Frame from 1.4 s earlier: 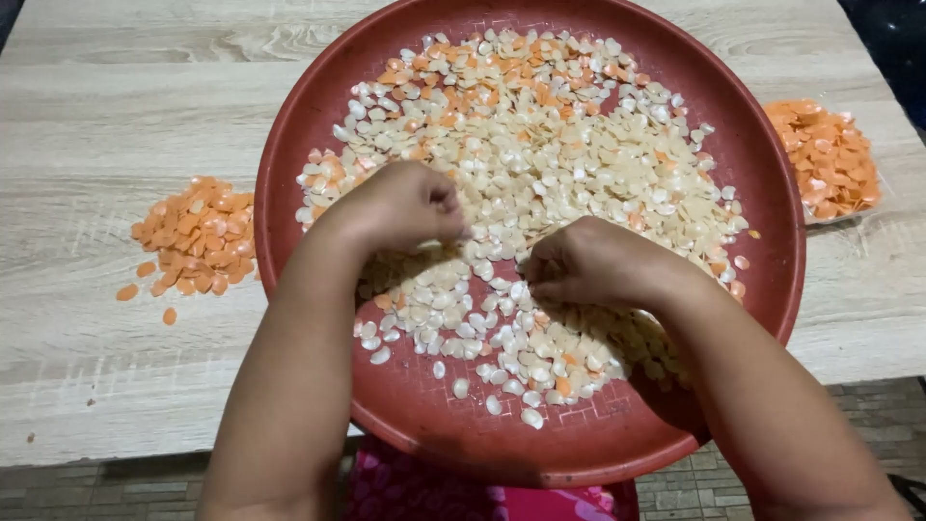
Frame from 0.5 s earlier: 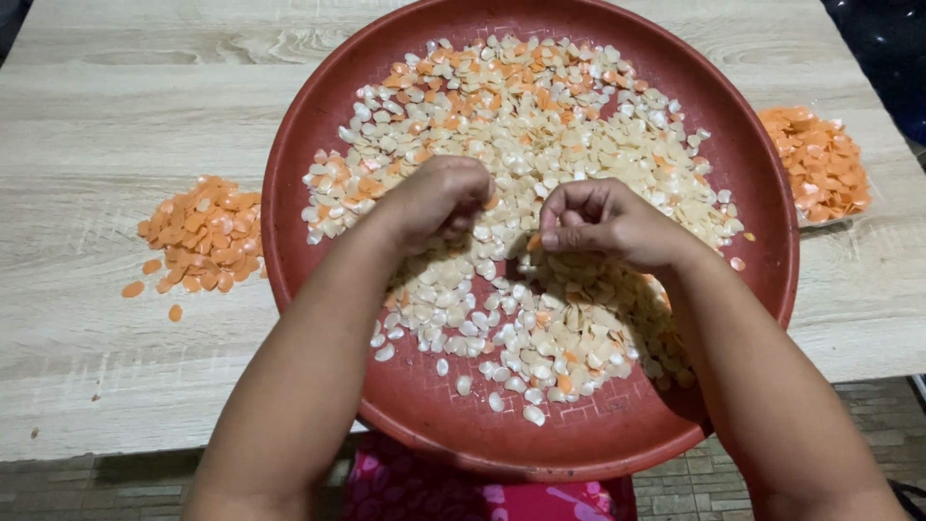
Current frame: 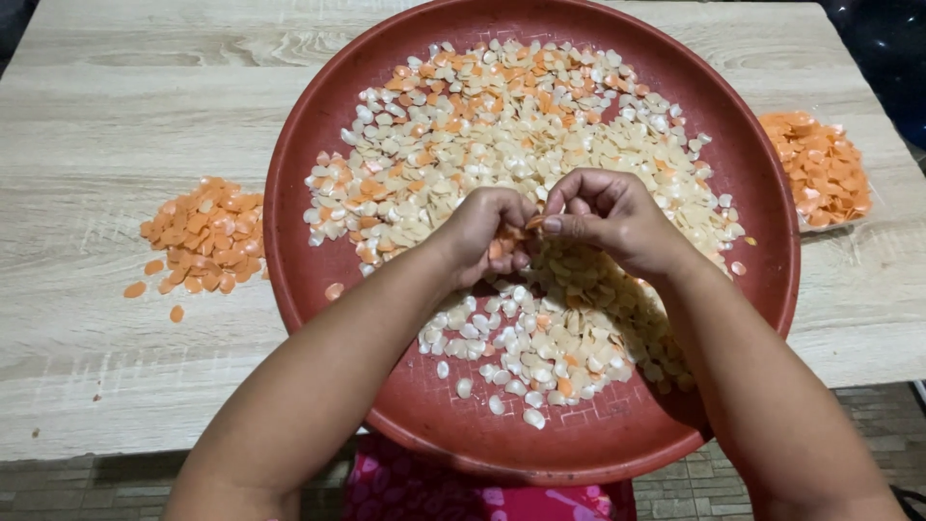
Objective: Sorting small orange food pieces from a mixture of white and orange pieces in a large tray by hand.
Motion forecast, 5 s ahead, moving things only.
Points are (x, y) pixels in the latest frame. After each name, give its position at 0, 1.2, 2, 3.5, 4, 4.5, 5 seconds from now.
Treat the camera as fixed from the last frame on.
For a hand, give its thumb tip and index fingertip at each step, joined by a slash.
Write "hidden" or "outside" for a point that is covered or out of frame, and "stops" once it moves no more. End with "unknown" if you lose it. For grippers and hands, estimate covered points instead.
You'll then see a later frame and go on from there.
handful of orange food pieces: (501, 245) hidden (468, 181) hidden hidden hidden (473, 154)
handful of orange food pieces: (534, 223) hidden (613, 186) hidden hidden hidden hidden
left hand: (521, 213)/(527, 217) (452, 253)/(451, 256) (471, 169)/(470, 177) (522, 252)/(528, 245) (518, 241)/(513, 240) (521, 237)/(511, 235) (473, 145)/(467, 155)
right hand: (542, 228)/(546, 211) (522, 238)/(519, 218) (613, 164)/(594, 159) (555, 233)/(542, 221) (538, 244)/(529, 230) (536, 246)/(526, 234) (632, 155)/(611, 167)

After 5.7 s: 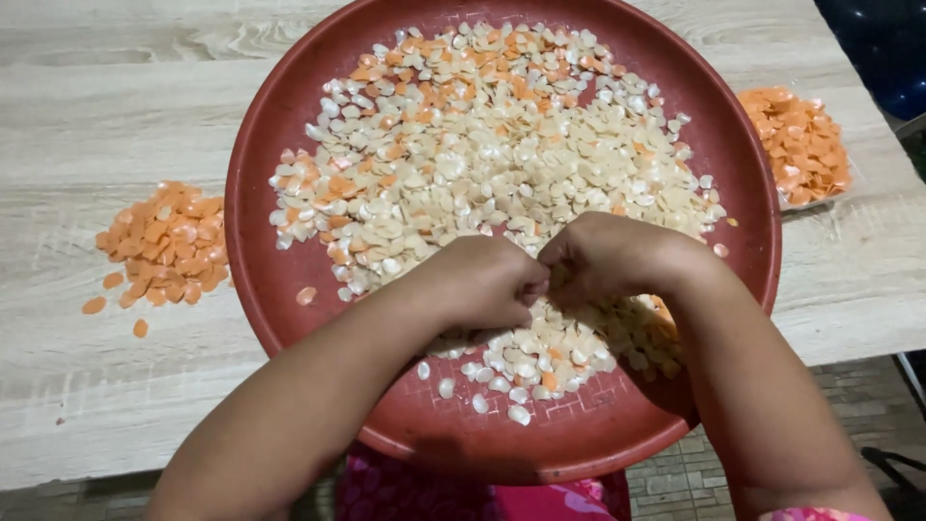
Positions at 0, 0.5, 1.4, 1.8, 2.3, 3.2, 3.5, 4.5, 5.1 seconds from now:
handful of orange food pieces: hidden hidden hidden hidden hidden hidden hidden (588, 181) (626, 158)
left hand: (526, 322)/(521, 309) (523, 307)/(518, 304) (603, 258)/(630, 254) (582, 238)/(574, 272) (459, 175)/(455, 175) (469, 208)/(465, 207) (409, 122)/(413, 127) (423, 231)/(422, 233) (430, 235)/(429, 235)
right hand: (564, 308)/(547, 296) (563, 274)/(551, 274) (656, 105)/(666, 125) (632, 111)/(635, 128) (554, 206)/(547, 192) (578, 163)/(570, 159) (509, 231)/(505, 218) (578, 164)/(568, 161) (617, 127)/(601, 131)

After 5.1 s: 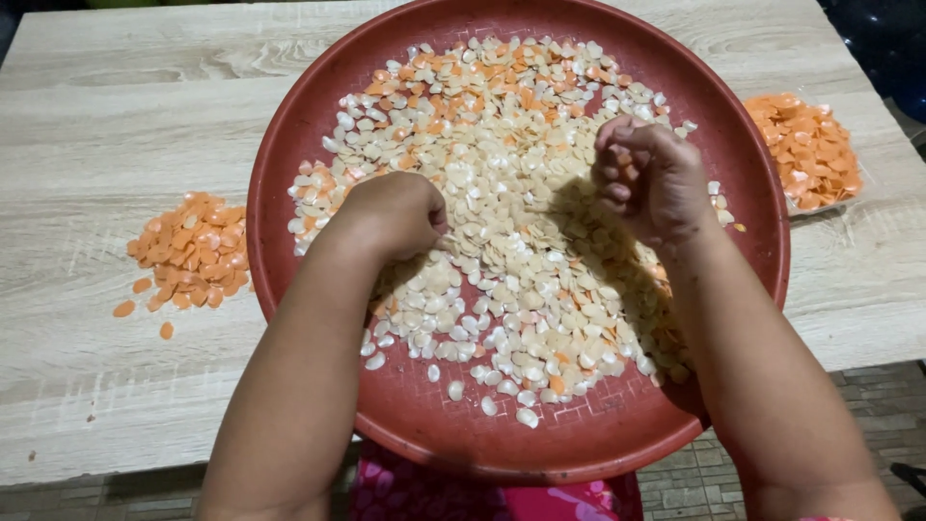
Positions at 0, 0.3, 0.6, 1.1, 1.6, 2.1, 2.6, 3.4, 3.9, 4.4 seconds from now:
handful of orange food pieces: hidden hidden hidden (495, 190) (477, 216) hidden hidden hidden hidden hidden
handful of orange food pieces: (627, 166) hidden hidden hidden (648, 163) hidden hidden hidden hidden hidden
left hand: (437, 243)/(436, 243) (444, 233)/(444, 246) (454, 232)/(452, 237) (491, 185)/(488, 191) (503, 190)/(502, 192) (616, 304)/(626, 292) (494, 230)/(505, 224) (574, 271)/(565, 265) (584, 274)/(579, 270) (569, 252)/(569, 255)
right hand: (616, 137)/(601, 141) (611, 220)/(607, 216) (584, 280)/(579, 269) (579, 262)/(580, 255) (674, 150)/(653, 147) (644, 117)/(657, 141) (627, 252)/(626, 238) (610, 299)/(616, 283) (598, 307)/(604, 291) (595, 303)/(596, 286)

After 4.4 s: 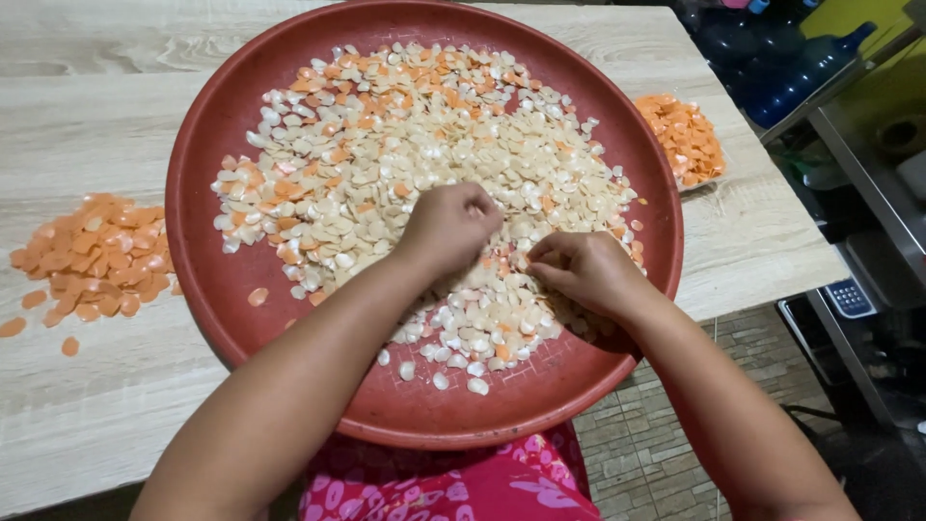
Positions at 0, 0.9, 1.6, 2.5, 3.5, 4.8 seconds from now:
left hand: (504, 225)/(503, 230) (503, 277)/(500, 273) (523, 250)/(527, 249) (514, 269)/(518, 264) (528, 262)/(519, 268) (253, 148)/(261, 141)
right hand: (530, 272)/(529, 258) (530, 270)/(526, 255) (537, 250)/(543, 239) (607, 212)/(601, 218) (545, 246)/(547, 240) (576, 179)/(548, 186)

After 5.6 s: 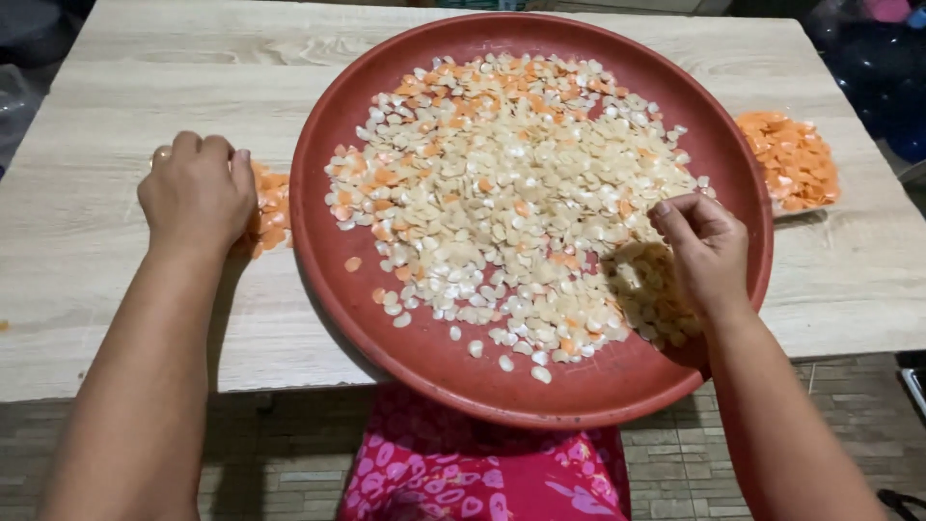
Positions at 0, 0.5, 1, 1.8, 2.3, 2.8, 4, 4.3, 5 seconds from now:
left hand: (240, 154)/(220, 159) (456, 203)/(453, 185) (582, 281)/(593, 270) (474, 187)/(480, 172) (512, 267)/(516, 253) (523, 268)/(521, 251) (491, 239)/(489, 235) (492, 229)/(490, 225) (514, 200)/(493, 171)
right hand: (659, 207)/(654, 215) (567, 360)/(550, 331) (626, 271)/(635, 208) (512, 245)/(505, 207) (602, 196)/(594, 168) (598, 225)/(597, 210) (508, 222)/(510, 211) (527, 199)/(532, 190) (602, 135)/(611, 127)

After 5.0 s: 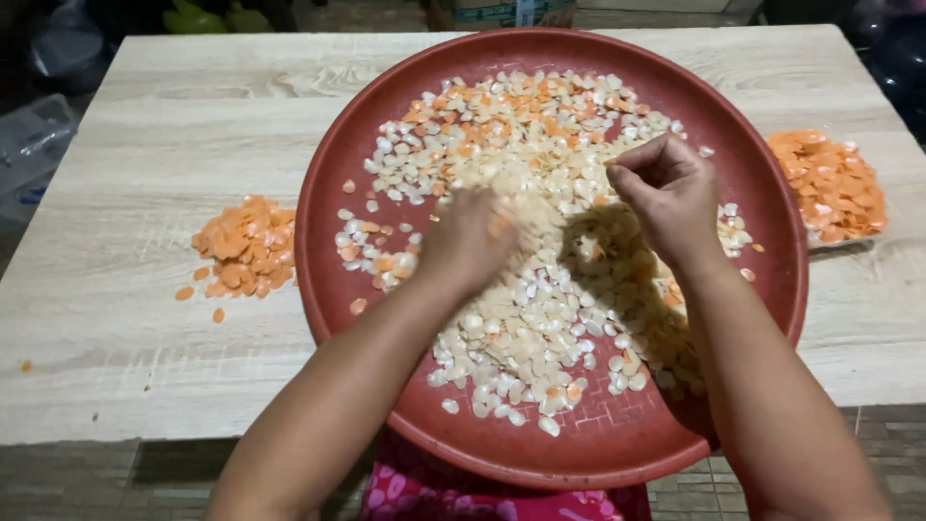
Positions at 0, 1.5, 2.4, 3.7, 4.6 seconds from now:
left hand: (518, 239)/(497, 207) (491, 255)/(497, 245) (497, 244)/(496, 247) (498, 225)/(499, 226) (497, 284)/(497, 277)
right hand: (611, 170)/(620, 161) (535, 252)/(523, 239) (590, 209)/(581, 207) (570, 236)/(567, 224) (577, 221)/(578, 213)

